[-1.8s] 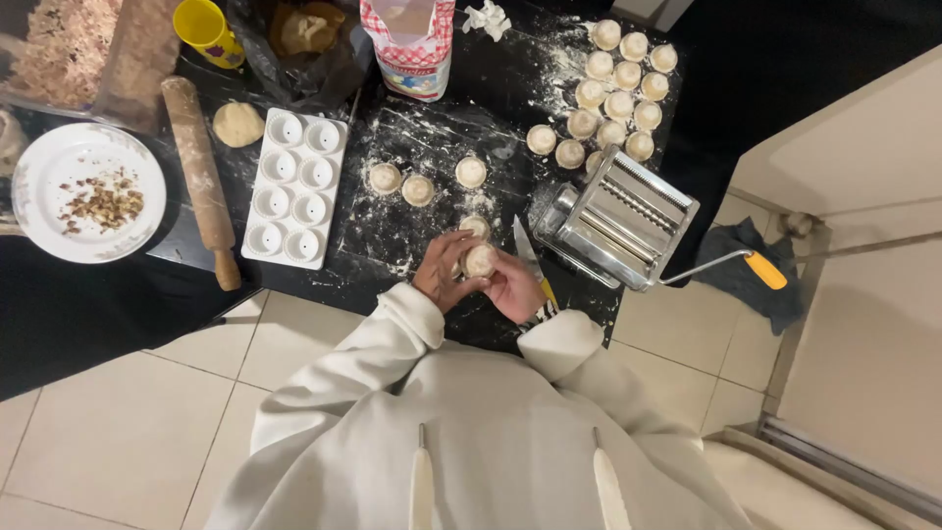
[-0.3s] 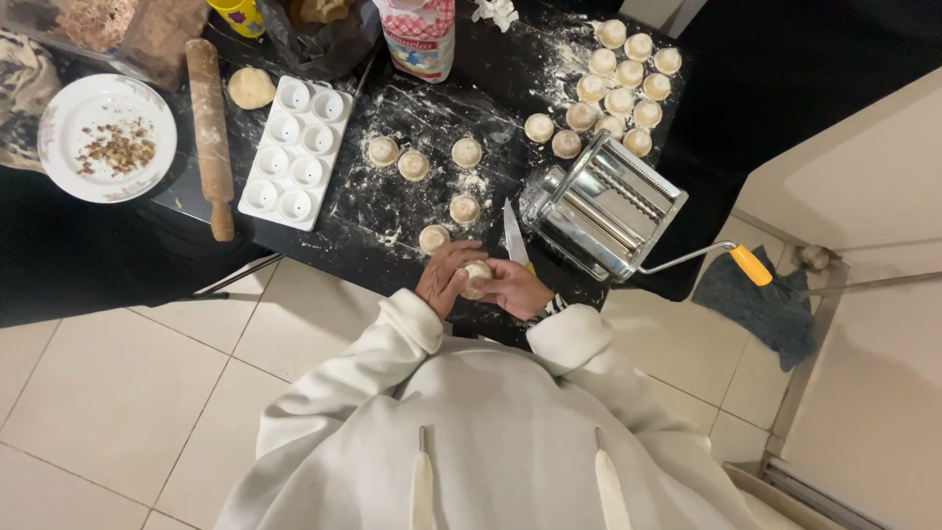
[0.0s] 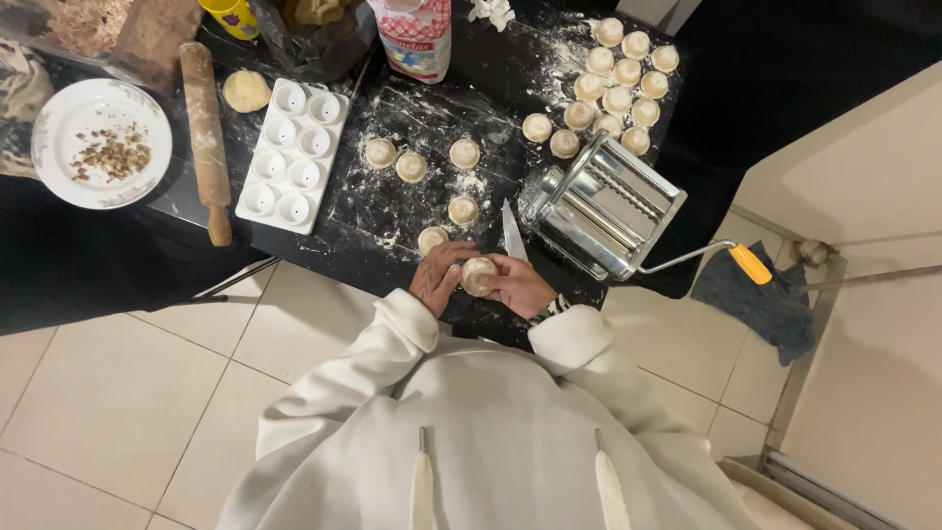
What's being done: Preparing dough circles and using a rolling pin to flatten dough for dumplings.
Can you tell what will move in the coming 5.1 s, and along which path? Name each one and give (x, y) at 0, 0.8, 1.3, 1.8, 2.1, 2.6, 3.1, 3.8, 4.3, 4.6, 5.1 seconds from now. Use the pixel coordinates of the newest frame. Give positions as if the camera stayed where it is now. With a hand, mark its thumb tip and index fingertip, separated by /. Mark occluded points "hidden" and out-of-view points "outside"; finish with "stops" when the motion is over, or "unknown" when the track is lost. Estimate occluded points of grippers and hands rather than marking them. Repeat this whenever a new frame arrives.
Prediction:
round dumpling: (478, 275) (497, 250) (486, 267) (462, 293) (448, 326) (443, 368) (485, 382) (636, 388) (746, 390) (818, 339) (767, 117)
left hand: (459, 267)/(473, 255) (479, 289)/(480, 253) (470, 281)/(465, 257) (459, 289)/(462, 276) (452, 322)/(452, 308) (449, 373)/(446, 327) (462, 400)/(472, 361) (588, 410)/(599, 368) (704, 382)/(711, 344) (724, 320)/(722, 283) (647, 158)/(640, 141)
right hand: (481, 275)/(471, 262) (502, 245)/(493, 237) (490, 262)/(484, 254) (481, 275)/(467, 263) (473, 302)/(458, 290) (459, 357)/(449, 337) (490, 374)/(484, 359) (642, 379)/(624, 364) (741, 384)/(719, 363) (794, 333)/(771, 309) (755, 116)/(732, 111)

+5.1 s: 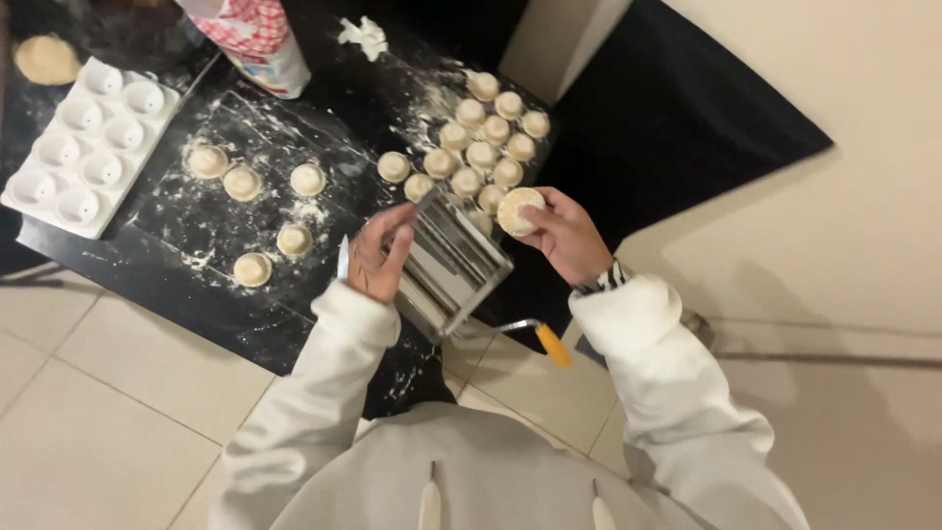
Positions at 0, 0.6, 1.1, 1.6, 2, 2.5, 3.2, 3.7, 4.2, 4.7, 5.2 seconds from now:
round dumpling: (521, 211) (429, 139) (419, 151) (413, 141) stops
yellow-handled knife: (344, 262) (344, 262) (344, 262) (344, 262) (344, 262) (344, 262) (344, 262) (344, 262) (352, 304) (328, 296) (308, 286)
left hand: (407, 229)/(410, 209) (343, 212)/(345, 199) (347, 221)/(348, 209) (346, 223)/(347, 212) (346, 231)/(347, 219) (473, 337)/(480, 317) (441, 482)/(448, 454) (312, 413)/(317, 381) (240, 261)/(240, 241) (284, 263)/(287, 226) (299, 269)/(301, 228)
right hand: (530, 206)/(519, 195) (418, 144)/(424, 131) (412, 146)/(421, 141) (424, 127)/(427, 129) (480, 123)/(479, 121) (523, 298)/(521, 274) (460, 439)/(452, 416) (379, 365)/(382, 350) (353, 324)/(376, 313) (343, 312)/(356, 294) (324, 298)/(335, 278)

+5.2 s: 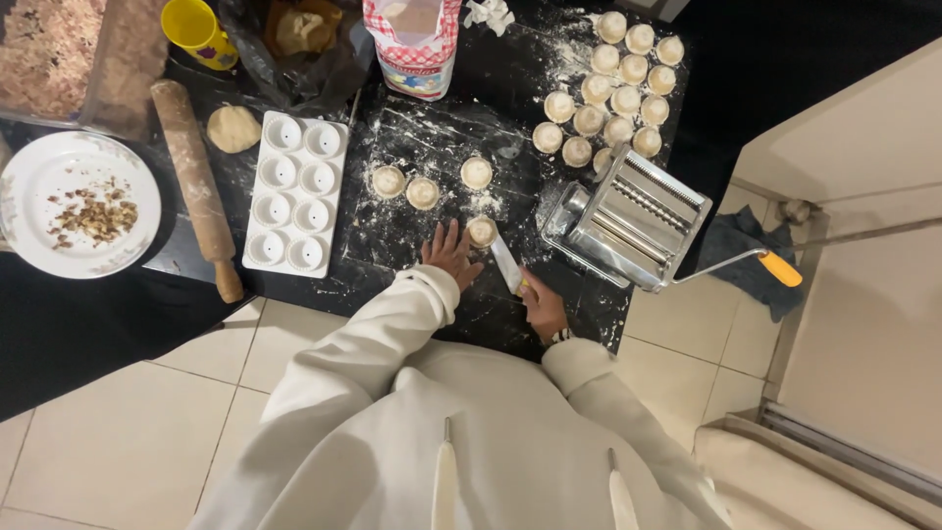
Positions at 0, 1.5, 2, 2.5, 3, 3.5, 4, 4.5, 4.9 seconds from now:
round dumpling: (481, 231) (470, 238) (489, 256) (495, 257) (508, 247) (514, 241) (513, 239) (510, 236) (505, 237)
yellow-handled knife: (515, 281) (528, 281) hidden hidden hidden hidden hidden (556, 299) (556, 299)
left hand: (481, 267)/(466, 227) (475, 239)/(475, 231) (501, 266)/(494, 244) (505, 267)/(489, 219) (499, 284)/(489, 234) (500, 292)/(488, 237) (501, 300)/(489, 252) (498, 285)/(486, 242) (496, 280)/(483, 239)
right hand: (522, 288)/(521, 266) (538, 287)/(537, 277) (516, 240)/(498, 239) (502, 257)/(493, 246) (516, 246)/(508, 237) (519, 240)/(509, 230) (519, 237)/(507, 227) (511, 239)/(506, 226) (506, 242)/(503, 227)

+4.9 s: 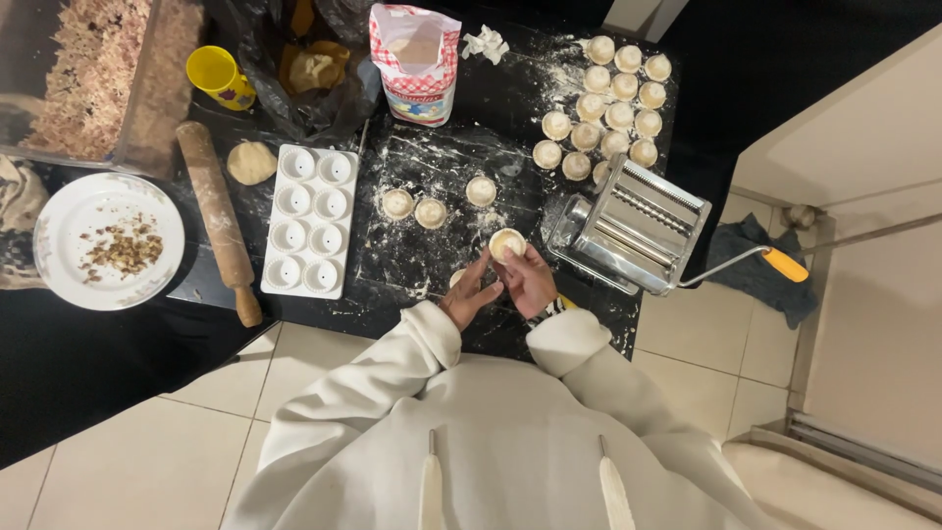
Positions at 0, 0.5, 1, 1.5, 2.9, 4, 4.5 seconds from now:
round dumpling: (506, 244) (503, 250) (490, 264) (485, 275) (486, 264) (473, 269) (489, 256)
left hand: (500, 287)/(487, 249) (487, 281)/(482, 260) (480, 272)/(482, 243) (486, 283)/(489, 272) (467, 270)/(477, 246) (477, 271)/(470, 247) (473, 261)/(475, 233)
right hand: (508, 250)/(504, 237) (510, 251)/(505, 237) (486, 271)/(484, 262) (481, 297)/(490, 248) (487, 267)/(479, 258) (483, 284)/(490, 248) (491, 258)/(482, 246)

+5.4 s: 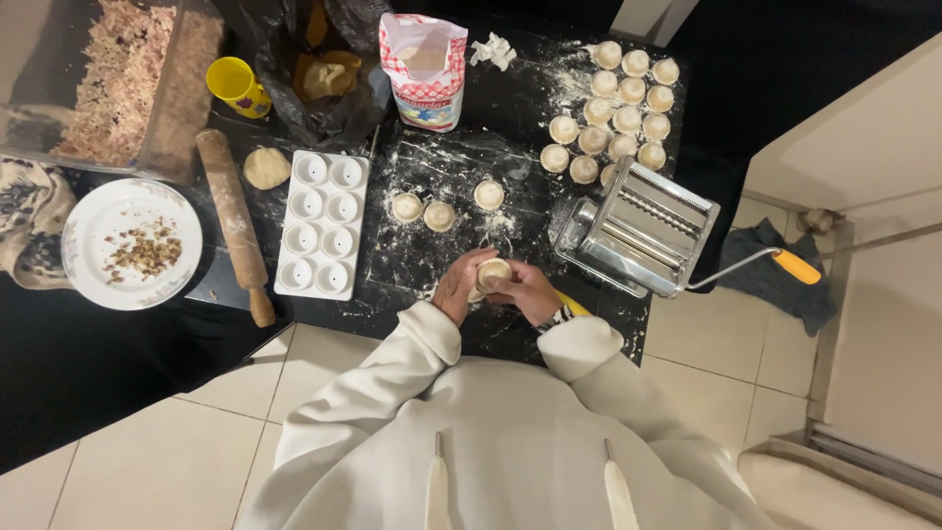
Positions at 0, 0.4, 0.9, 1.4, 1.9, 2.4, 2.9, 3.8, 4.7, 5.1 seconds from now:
round dumpling: (495, 274) (511, 262) (496, 272) (490, 279) (526, 294) (613, 321) (664, 334) (718, 175) (578, 102) (579, 110)
left hand: (467, 266)/(492, 255) (477, 282)/(489, 259) (487, 282)/(485, 256) (490, 285)/(493, 275) (522, 293)/(520, 285) (589, 311)/(585, 302) (624, 318)/(620, 312) (704, 186)/(654, 171) (652, 221)/(635, 203) (654, 217)/(637, 200)
right hand: (492, 281)/(484, 270) (511, 263)/(504, 254) (504, 278)/(495, 264) (509, 268)/(490, 271) (556, 284)/(541, 274) (659, 355)/(640, 332) (716, 361)/(703, 332) (680, 182)/(652, 182) (562, 115)/(554, 99) (551, 96)/(564, 111)

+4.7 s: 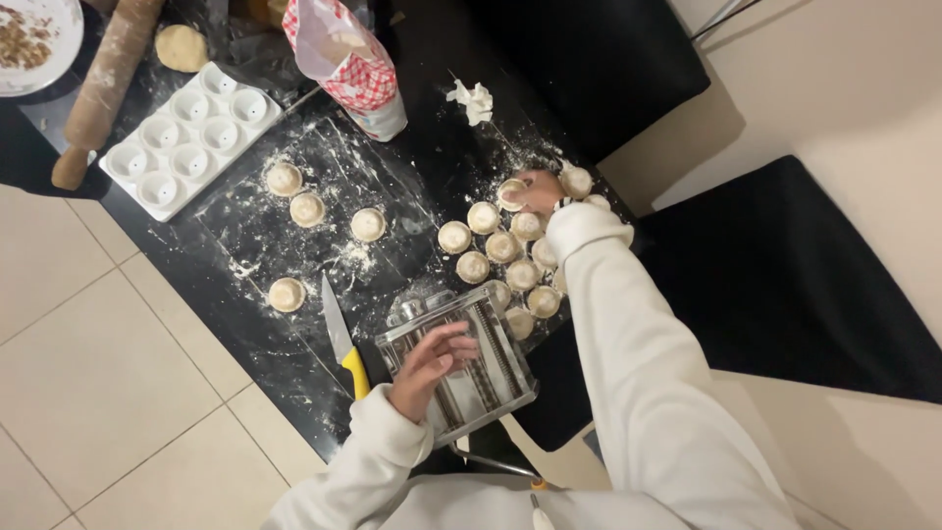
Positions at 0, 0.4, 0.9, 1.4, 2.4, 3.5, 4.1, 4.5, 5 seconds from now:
yellow-handled knife: (346, 349) (346, 349) (346, 349) (346, 349) (346, 349) (339, 362) (315, 357) (307, 358) (305, 364)
left hand: (450, 357)/(464, 327) (455, 355)/(469, 325) (444, 349)/(455, 318) (457, 373)/(469, 340) outside/(380, 505) (292, 313)/(291, 277) (295, 310)/(302, 283) (296, 312)/(301, 260) (294, 318)/(315, 282)
right hand: (502, 194)/(515, 173) (504, 169)/(512, 191) (527, 170)/(525, 182) (548, 320)/(539, 311) outside/(407, 522) (352, 383)/(366, 364) (331, 376)/(342, 358) (323, 378)/(335, 360) (319, 383)/(328, 369)

